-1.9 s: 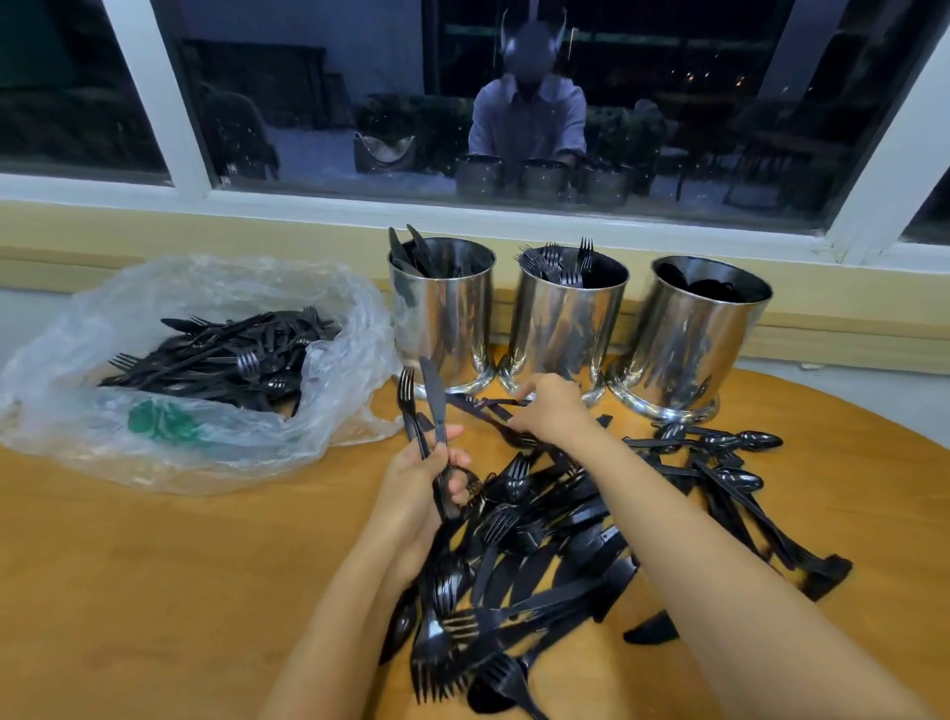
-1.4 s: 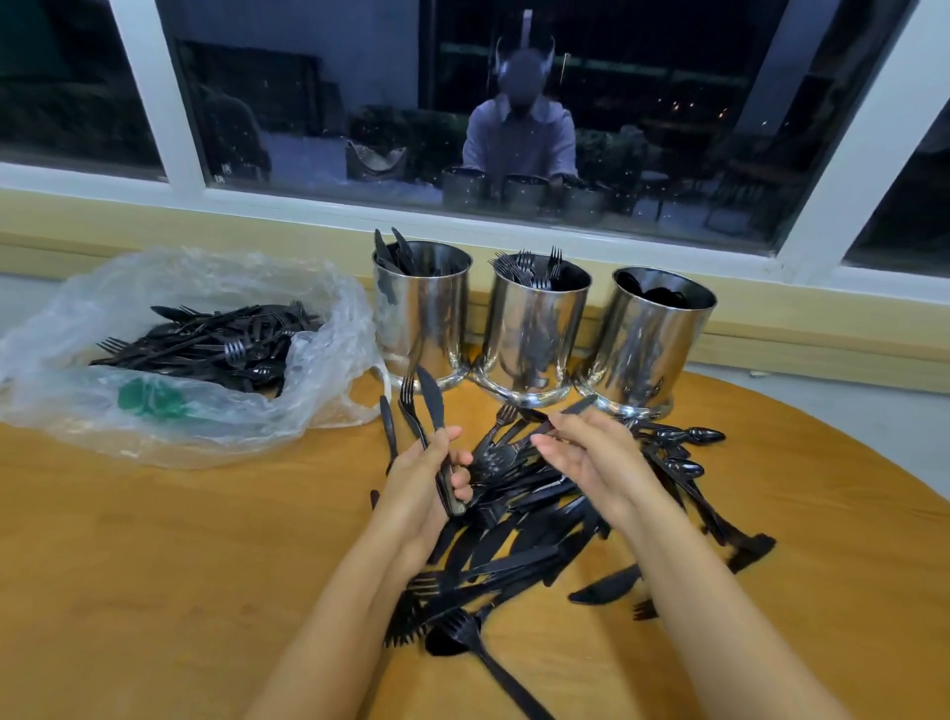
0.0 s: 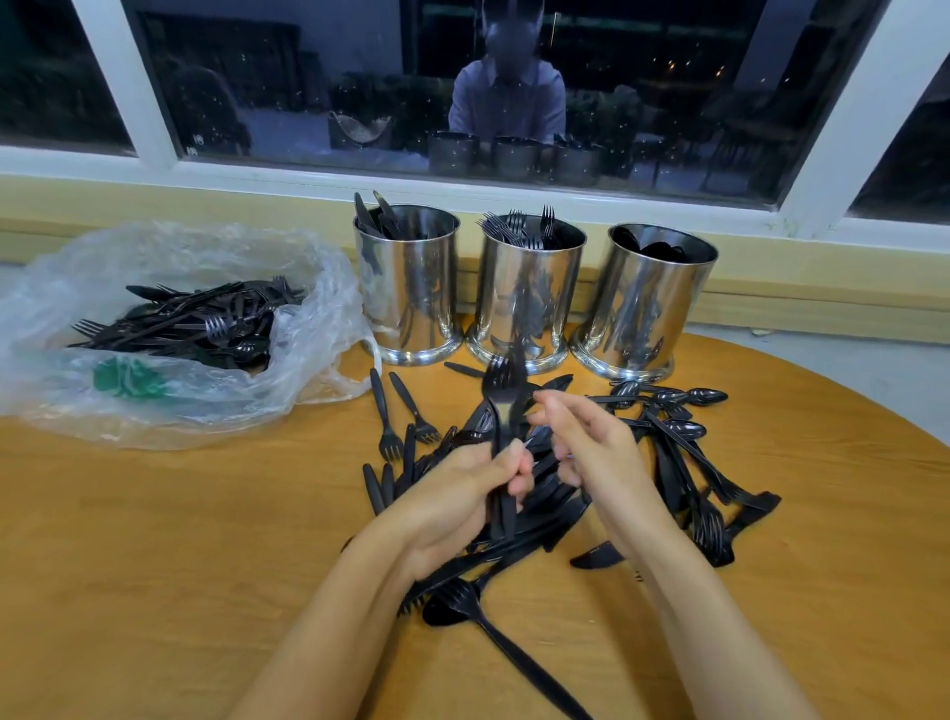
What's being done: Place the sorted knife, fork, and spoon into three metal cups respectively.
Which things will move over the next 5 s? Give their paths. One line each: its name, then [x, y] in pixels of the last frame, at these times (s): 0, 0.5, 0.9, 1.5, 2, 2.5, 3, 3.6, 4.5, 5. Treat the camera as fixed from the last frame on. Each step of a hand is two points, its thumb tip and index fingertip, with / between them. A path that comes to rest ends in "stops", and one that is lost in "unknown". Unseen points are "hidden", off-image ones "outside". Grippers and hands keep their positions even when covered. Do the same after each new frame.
bunch of black plastic cutlery: [506, 438] [532, 452] [410, 404] [394, 401] [406, 407] [390, 395] [318, 390] [323, 391] [373, 398] [368, 396]
black plastic spoon: [478, 373] [478, 373] [478, 373] [480, 376] [508, 346] [377, 430] [298, 413] [301, 414] hidden hidden
black plastic fork: [413, 408] [413, 408] [413, 408] [413, 408] [413, 408] [413, 408] [413, 408] [435, 329] [358, 414] [351, 408]
left hand: [525, 439]/[528, 473] [545, 450]/[566, 477] [414, 397]/[444, 408] [395, 396]/[425, 403] [413, 409]/[439, 410] [436, 368]/[441, 387] [327, 374]/[358, 373] [336, 380]/[365, 378] [406, 376]/[425, 389] [390, 376]/[418, 395]
right hand: [548, 398]/[529, 395] [557, 396]/[540, 416] [553, 395]/[541, 394] [496, 377]/[489, 363] [559, 329]/[551, 330] [422, 454]/[419, 448] [438, 384]/[435, 384] [442, 317]/[444, 313] [410, 435]/[410, 432] [406, 429]/[403, 423]

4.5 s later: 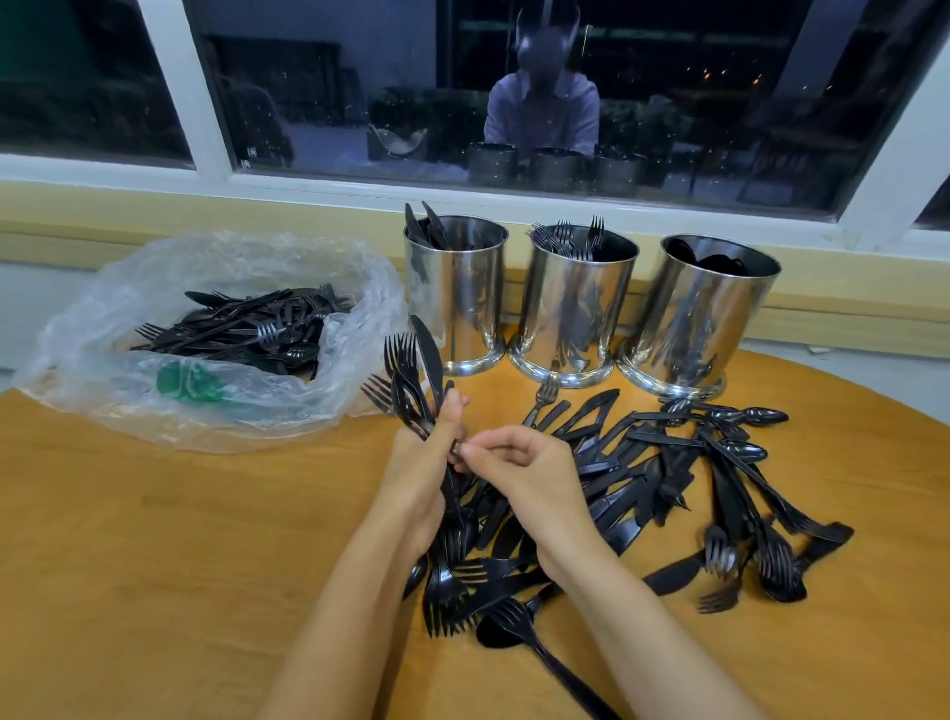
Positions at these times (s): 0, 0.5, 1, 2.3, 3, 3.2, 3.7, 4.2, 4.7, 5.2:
bunch of black plastic cutlery: [426, 408] [421, 406] [354, 396] [415, 404] [411, 414] [416, 415] [434, 421] [436, 414] stops
black plastic fork: hidden hidden [446, 420] [417, 416] hidden hidden hidden hidden hidden hidden
black plastic fork: [534, 411] [534, 411] [534, 411] [534, 411] [531, 418] [526, 406] [521, 378] [448, 418] hidden hidden
left hand: [460, 388]/[477, 401] [443, 387]/[471, 407] [369, 380]/[396, 393] [442, 382]/[462, 410] [430, 393]/[454, 407] [440, 393]/[457, 397] [486, 394]/[466, 422] [473, 391]/[475, 427] [459, 401]/[475, 414] [469, 401]/[483, 416]
right hand: [464, 447]/[464, 444] [460, 441]/[458, 435] [477, 399]/[449, 384] [468, 441]/[466, 443] [542, 416]/[511, 410] [533, 403]/[515, 400] [592, 378]/[565, 373] [477, 458]/[477, 454] [572, 431]/[565, 430] [524, 417]/[530, 425]

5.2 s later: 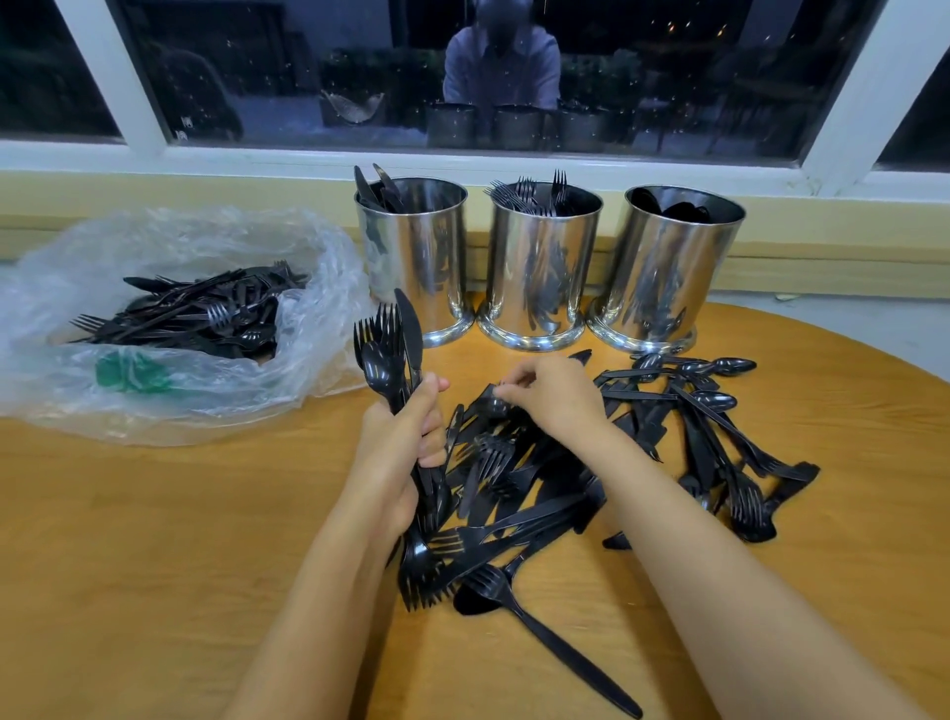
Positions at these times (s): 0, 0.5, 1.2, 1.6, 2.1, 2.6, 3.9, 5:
bunch of black plastic cutlery: [402, 386] [394, 386] [405, 390] [409, 391] [467, 402] [439, 401] [466, 415] [480, 416]
black plastic fork: [505, 392] [512, 337] [414, 397] hidden hidden hidden hidden hidden
black plastic spoon: hidden [530, 389] [528, 388] [539, 347] [499, 426] [473, 441] hidden hidden
black plastic fork: hidden hidden hidden hidden hidden hidden [580, 406] [499, 416]
black plastic spoon: hidden hidden hidden hidden hidden [685, 385] hidden [662, 368]
left hand: [433, 370]/[449, 385] [447, 362]/[432, 382] [437, 367]/[451, 389] [462, 377]/[439, 402] [514, 375]/[506, 405] [474, 381]/[482, 374] [491, 382]/[514, 407] [517, 402]/[535, 417]
right hand: [494, 383]/[501, 391] [541, 257]/[526, 248] [562, 378]/[558, 372] [573, 365]/[563, 361] [526, 472]/[516, 445] [535, 480]/[527, 476] [568, 337]/[563, 326] [616, 398]/[607, 372]

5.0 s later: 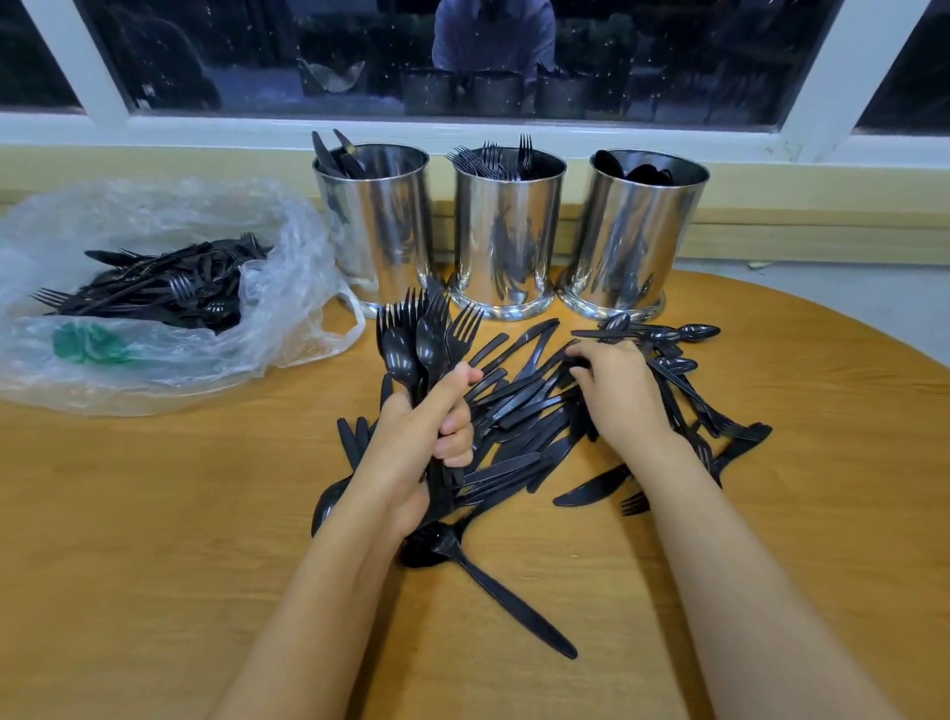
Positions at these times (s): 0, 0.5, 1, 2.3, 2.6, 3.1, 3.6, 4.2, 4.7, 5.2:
bunch of black plastic cutlery: [429, 379] [426, 382] [412, 389] [435, 365] [449, 382] [463, 400] [461, 398] [454, 389] [452, 381] [510, 373]
black plastic spoon: [623, 334] [602, 324] [504, 304] hidden hidden hidden hidden hidden hidden hidden
black plastic fork: hidden [697, 412] [697, 412] [697, 412] [697, 412] [697, 412] [697, 412] [697, 412] [705, 404] [701, 274]
left hand: [465, 364]/[485, 379] [461, 362]/[480, 380] [458, 354]/[462, 371] [472, 388]/[486, 369] [506, 390]/[497, 373] [517, 417]/[509, 413] [502, 396]/[514, 390] [485, 377]/[502, 378] [476, 368]/[492, 381] [538, 358]/[550, 363]
right hand: [577, 364]/[570, 338] [559, 322]/[551, 313] [556, 326]/[550, 320] [412, 362]/[435, 316] [464, 326]/[453, 337] [449, 331]/[449, 317] [494, 324]/[486, 337] [499, 316]/[497, 317] [641, 376]/[636, 356] [704, 274]/[718, 267]

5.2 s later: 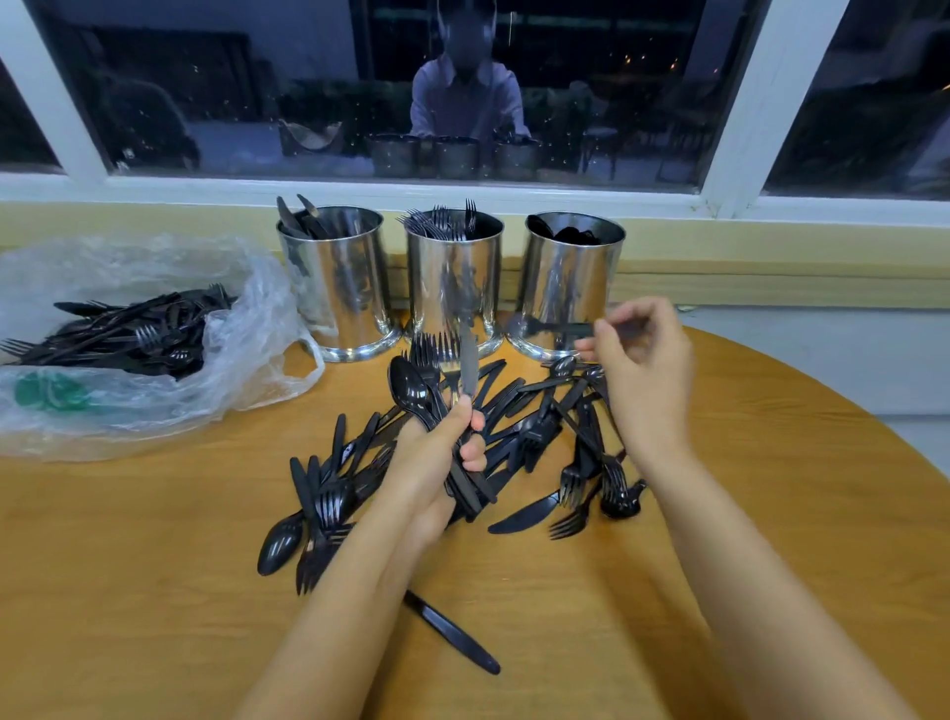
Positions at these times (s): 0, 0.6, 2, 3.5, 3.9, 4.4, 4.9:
bunch of black plastic cutlery: [444, 411] [442, 421] [451, 435] [431, 431] [428, 429] [455, 439] [516, 468]
black plastic fork: [572, 328] [469, 412] hidden hidden hidden hidden hidden
black plastic fork: [577, 453] hidden [583, 451] [451, 425] [448, 423] [477, 432] hidden
black plastic fork: hidden hidden hidden [543, 475] [544, 477] [570, 410] [532, 472]
left hand: [469, 397]/[479, 402] [467, 403]/[497, 422] [473, 410]/[493, 424] [466, 421]/[472, 428] [464, 419]/[469, 423] [489, 422]/[498, 433] [561, 477]/[542, 511]
right hand: [601, 323]/[608, 318] [489, 447]/[493, 447] [599, 385]/[604, 377] [538, 460]/[526, 451] [521, 494]/[504, 475] [587, 384]/[584, 385] [537, 413]/[558, 390]

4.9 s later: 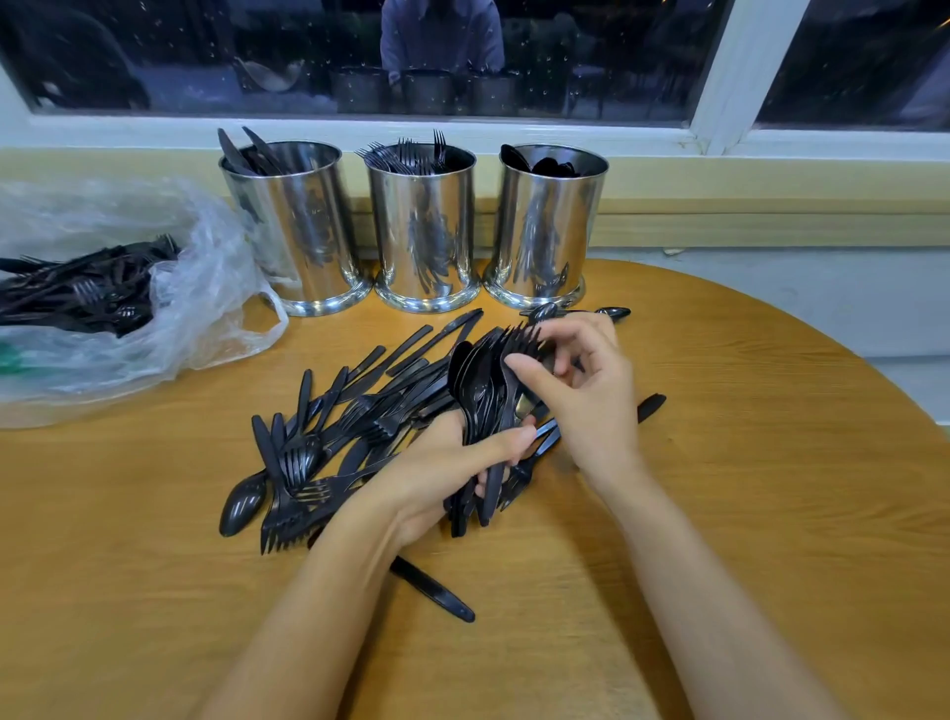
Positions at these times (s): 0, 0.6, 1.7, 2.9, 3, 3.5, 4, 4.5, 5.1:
bunch of black plastic cutlery: [488, 416] [464, 398] [379, 375] [427, 379] [415, 378] [414, 380] [421, 385] [428, 379] [418, 381]
black plastic knife: [542, 430] [542, 430] [516, 447] [453, 370] [440, 369] [437, 374] [442, 373] [449, 366] [439, 374]
black plastic fork: hidden hidden hidden [602, 404] [602, 404] [602, 393] [473, 350] [444, 382] hidden
left hand: [536, 424]/[516, 458] [496, 400]/[516, 406] [403, 365]/[415, 366] [453, 383]/[475, 407] [439, 381]/[464, 401] [440, 382]/[463, 399] [445, 371]/[469, 376] [453, 368]/[455, 380] [440, 372]/[461, 383]
right hand: [510, 357]/[532, 331] [543, 349]/[536, 338] [505, 451]/[494, 436] [582, 356]/[581, 343] [606, 369]/[609, 348] [618, 370]/[613, 343] [483, 381]/[484, 360] [468, 400]/[460, 382] [607, 384]/[601, 357]

